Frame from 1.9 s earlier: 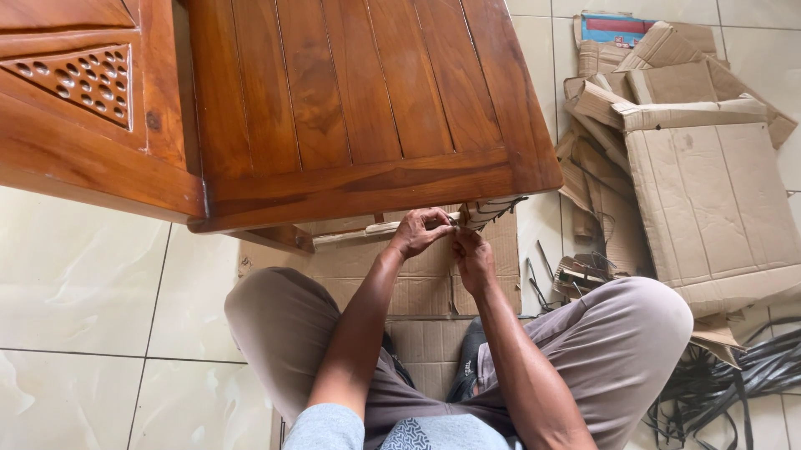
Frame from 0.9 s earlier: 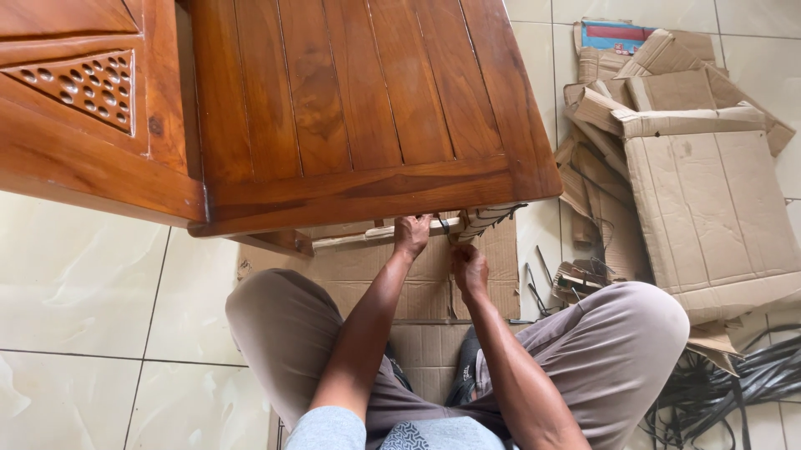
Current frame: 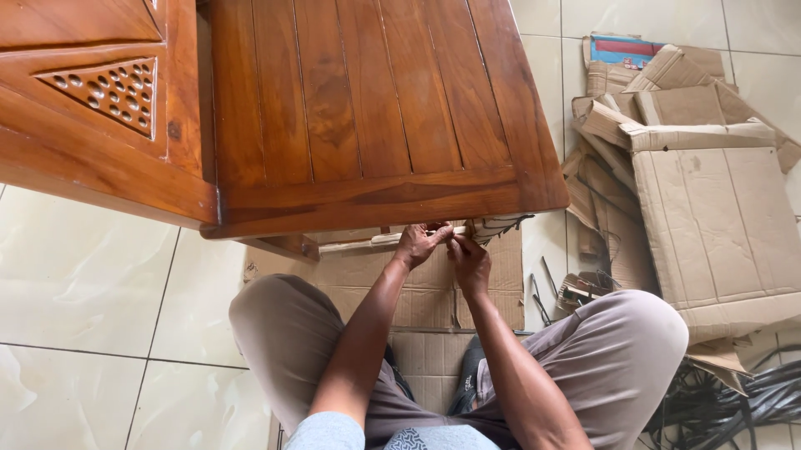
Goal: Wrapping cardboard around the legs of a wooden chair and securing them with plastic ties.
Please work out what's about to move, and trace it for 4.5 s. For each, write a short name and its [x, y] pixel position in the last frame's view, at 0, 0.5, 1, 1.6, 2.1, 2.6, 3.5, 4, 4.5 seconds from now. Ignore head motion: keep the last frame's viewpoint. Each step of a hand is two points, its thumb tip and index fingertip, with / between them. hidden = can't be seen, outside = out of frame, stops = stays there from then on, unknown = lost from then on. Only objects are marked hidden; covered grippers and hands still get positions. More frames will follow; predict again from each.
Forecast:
left hand: [454, 230]/[453, 228] [446, 239]/[454, 233] [447, 237]/[450, 233] [446, 238]/[451, 234] [446, 237]/[448, 234] [446, 238]/[451, 234] [440, 231]/[443, 232] [438, 235]/[441, 232] [444, 242]/[441, 228]
right hand: [450, 242]/[451, 234] [459, 243]/[456, 237] [453, 241]/[460, 242] [452, 244]/[451, 236] [453, 243]/[453, 237] [451, 243]/[450, 236] [448, 256]/[452, 257] [448, 265]/[449, 262] [467, 285]/[468, 283]

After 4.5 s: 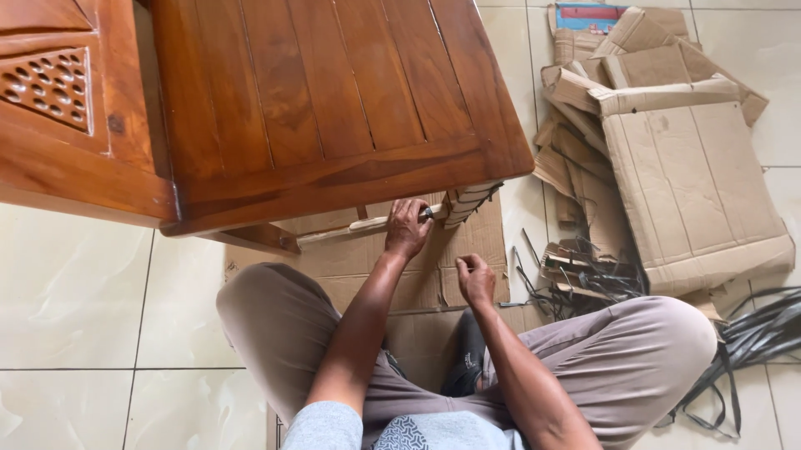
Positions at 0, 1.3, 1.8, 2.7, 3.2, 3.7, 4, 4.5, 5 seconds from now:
black plastic tie: hidden [421, 245] [399, 257] [393, 244] [394, 241] [394, 242] [393, 240] [391, 229] [382, 226]
left hand: [430, 222]/[426, 208] [426, 249]/[424, 250] [379, 233]/[379, 232] [389, 215]/[385, 215] [387, 213]/[380, 213] [386, 214]/[384, 211] [390, 209]/[377, 211] [381, 203]/[377, 203] [379, 210]/[374, 211]
right hand: [457, 262]/[458, 261] [424, 266]/[426, 258] [407, 263]/[412, 268] [397, 230]/[401, 226] [396, 230]/[395, 226] [396, 233]/[396, 227] [395, 232]/[397, 227] [391, 231]/[390, 232] [383, 236]/[385, 239]

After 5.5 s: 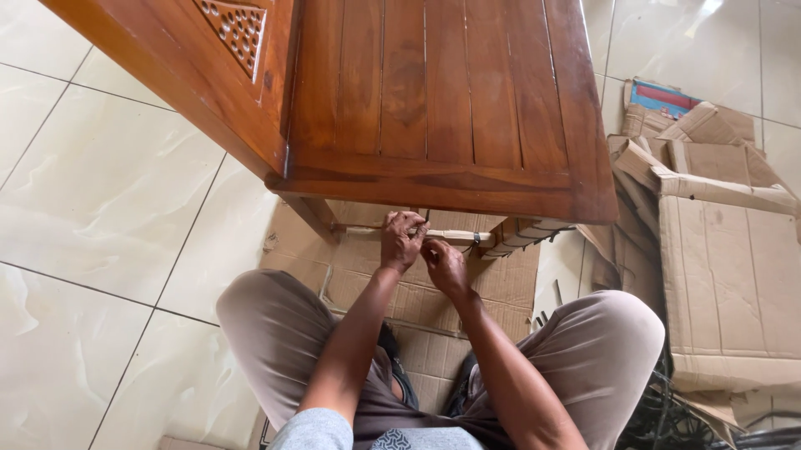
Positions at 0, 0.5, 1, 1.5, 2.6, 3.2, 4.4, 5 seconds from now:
black plastic tie: [424, 234] [429, 226] [436, 224] [436, 236] [434, 245] [431, 244] [437, 242] [438, 245]
left hand: [429, 224]/[424, 226] [431, 225]/[428, 226] [434, 224]/[433, 225] [428, 225]/[427, 227] [428, 228]/[421, 241] [431, 219]/[424, 223] [440, 237]/[439, 240] [439, 240]/[438, 242]
right hand: [422, 252]/[422, 251] [442, 220]/[440, 227] [450, 208]/[439, 216] [445, 237]/[434, 250] [426, 264]/[429, 251] [429, 250]/[428, 253] [437, 249]/[439, 246] [436, 255]/[435, 247]

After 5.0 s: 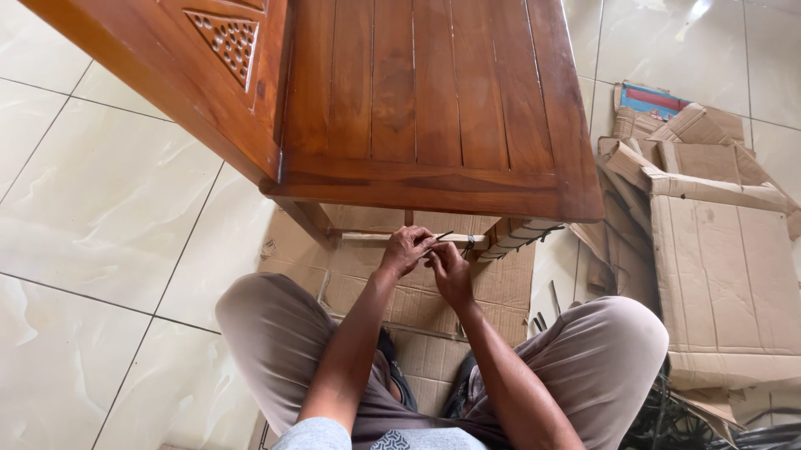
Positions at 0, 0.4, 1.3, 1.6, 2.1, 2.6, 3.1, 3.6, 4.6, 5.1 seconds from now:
left hand: [434, 241]/[433, 242] [430, 245]/[431, 246] [427, 245]/[432, 240] [426, 242]/[431, 235] [435, 243]/[428, 243] [431, 240]/[428, 241] [423, 230]/[421, 233] [422, 227]/[421, 230] [425, 231]/[424, 234] [431, 240]/[429, 242]

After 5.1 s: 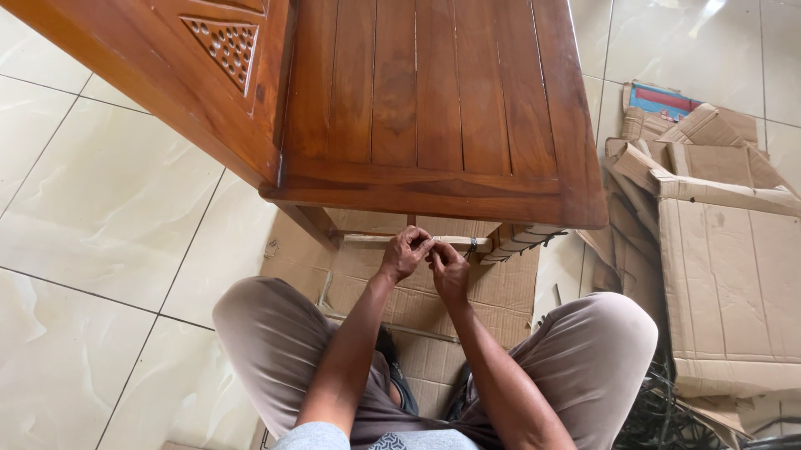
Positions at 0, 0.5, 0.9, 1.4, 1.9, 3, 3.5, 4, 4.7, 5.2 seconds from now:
left hand: [433, 242]/[431, 244] [420, 248]/[427, 220] [426, 248]/[431, 237] [428, 246]/[430, 243] [427, 248]/[429, 244] stops

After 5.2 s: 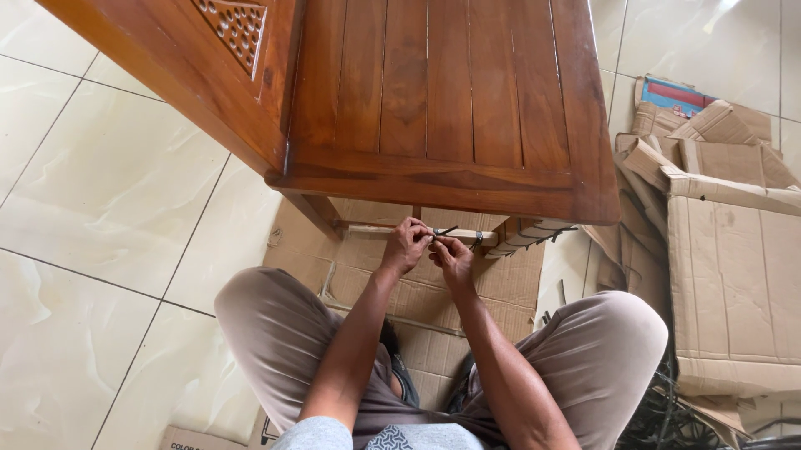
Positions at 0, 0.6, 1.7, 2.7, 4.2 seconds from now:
left hand: [431, 240]/[432, 238] [426, 235]/[426, 234] [444, 241]/[430, 233] [469, 319]/[468, 316] [481, 296]/[477, 294]
right hand: [436, 242]/[436, 239] [437, 248]/[437, 248] [442, 287]/[443, 283] [528, 325]/[544, 325] [479, 279]/[482, 281]

